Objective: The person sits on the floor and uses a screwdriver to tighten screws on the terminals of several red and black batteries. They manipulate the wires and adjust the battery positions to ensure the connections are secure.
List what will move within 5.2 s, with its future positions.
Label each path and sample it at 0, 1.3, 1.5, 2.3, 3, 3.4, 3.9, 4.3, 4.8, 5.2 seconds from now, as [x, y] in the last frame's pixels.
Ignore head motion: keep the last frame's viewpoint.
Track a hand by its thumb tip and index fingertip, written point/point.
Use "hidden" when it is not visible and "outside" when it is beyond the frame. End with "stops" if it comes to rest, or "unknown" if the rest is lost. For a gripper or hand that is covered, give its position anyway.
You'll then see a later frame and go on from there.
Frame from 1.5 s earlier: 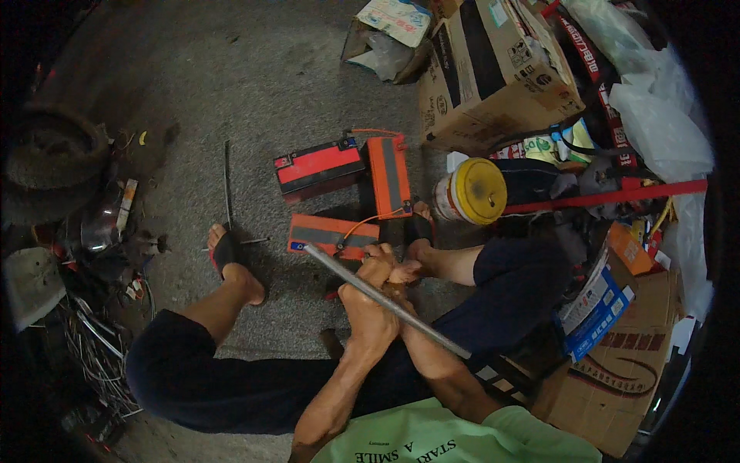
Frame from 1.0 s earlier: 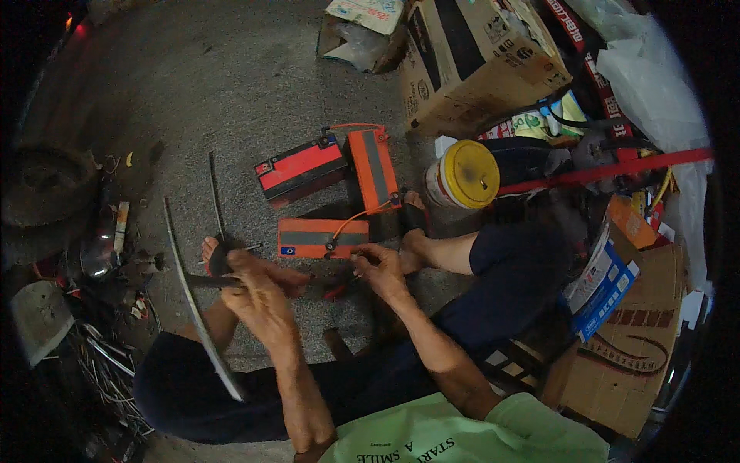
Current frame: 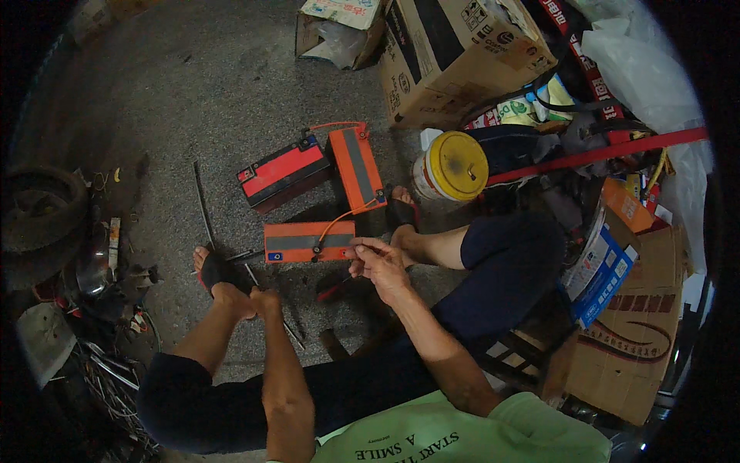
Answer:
short orange jumper wire: [342, 215] [349, 216] [348, 217] [350, 216] [361, 222] stops
red-handled screwdriver: [336, 287] [336, 287] [336, 287] [359, 272] hidden hidden hidden hidden hidden hidden
left hand: [269, 290]/[263, 288] [325, 257]/[316, 249] [325, 254]/[318, 243] [326, 257]/[324, 246] [350, 272]/[345, 262] [347, 277]/[340, 259] [337, 243]/[348, 215] [333, 260]/[354, 232] [343, 280]/[327, 267] [345, 272]/[351, 271]
right hand: [361, 246]/[353, 241] [365, 241]/[361, 235] [360, 245]/[355, 239] [330, 285]/[333, 272] [347, 269]/[349, 264] [353, 269]/[353, 264] stops

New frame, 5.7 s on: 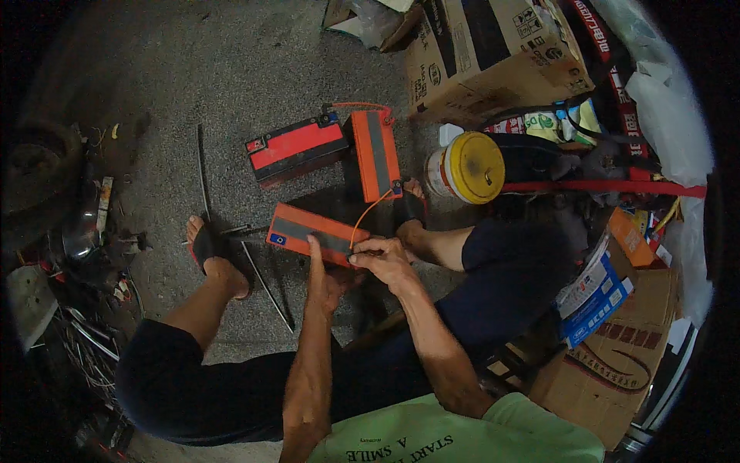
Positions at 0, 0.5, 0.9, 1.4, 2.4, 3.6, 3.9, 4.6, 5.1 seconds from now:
left hand: [305, 238]/[346, 238] [322, 241]/[347, 243] [346, 254]/[347, 252] [355, 260]/[347, 254] [352, 257]/[346, 243] [352, 259]/[344, 242] [352, 259]/[345, 242] [351, 258]/[346, 250] [351, 259]/[346, 249]

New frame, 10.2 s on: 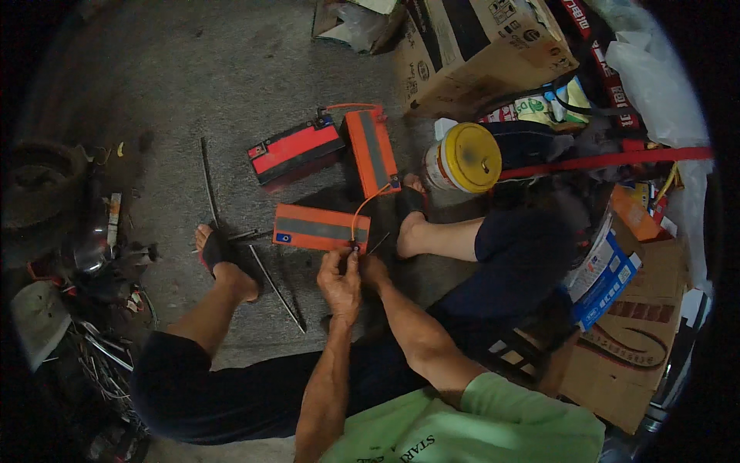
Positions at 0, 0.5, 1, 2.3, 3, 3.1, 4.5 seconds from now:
red-handled screwdriver: [371, 252] [375, 258] [408, 241] [418, 278] [403, 262] stops
right hand: [351, 259]/[361, 259] [356, 257]/[369, 257] [405, 250]/[410, 234] [432, 294]/[426, 279] [408, 271]/[412, 249] [406, 270]/[415, 253] [401, 265]/[422, 258]

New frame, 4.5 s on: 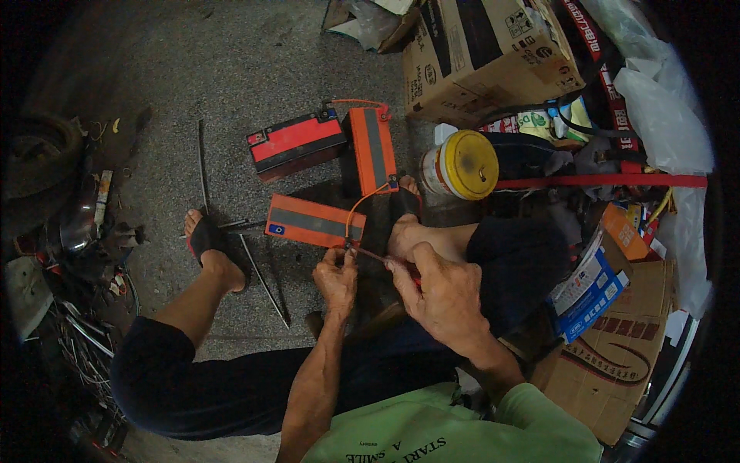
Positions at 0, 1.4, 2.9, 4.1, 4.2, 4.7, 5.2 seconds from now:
right hand: [394, 265]/[415, 260] [394, 265]/[413, 251] stops

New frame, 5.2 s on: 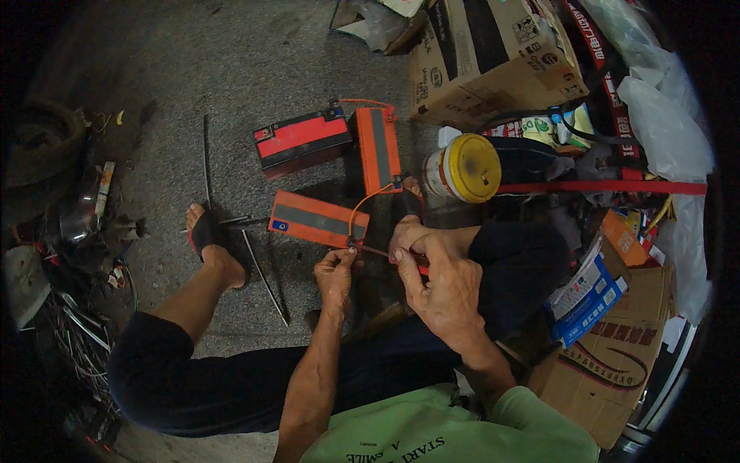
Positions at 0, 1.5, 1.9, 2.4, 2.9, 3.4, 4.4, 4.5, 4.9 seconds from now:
red-handled screwdriver: [399, 259] [385, 262] [386, 258] [394, 245] [385, 273] [385, 271] [378, 264] [373, 263] [376, 258]
left hand: [352, 249]/[355, 253] [352, 248]/[359, 259] [355, 246]/[364, 257] [357, 247]/[367, 254] [360, 249]/[370, 257] [357, 246]/[366, 255] [355, 248]/[363, 260] [352, 248]/[360, 260] [368, 256]/[363, 244]
right hand: [402, 262]/[417, 248] [407, 280]/[399, 262] [413, 280]/[401, 257] [397, 257]/[409, 246] [404, 296]/[385, 274] [406, 290]/[382, 265] [393, 288]/[379, 268] [386, 286]/[374, 272] [392, 291]/[387, 280]

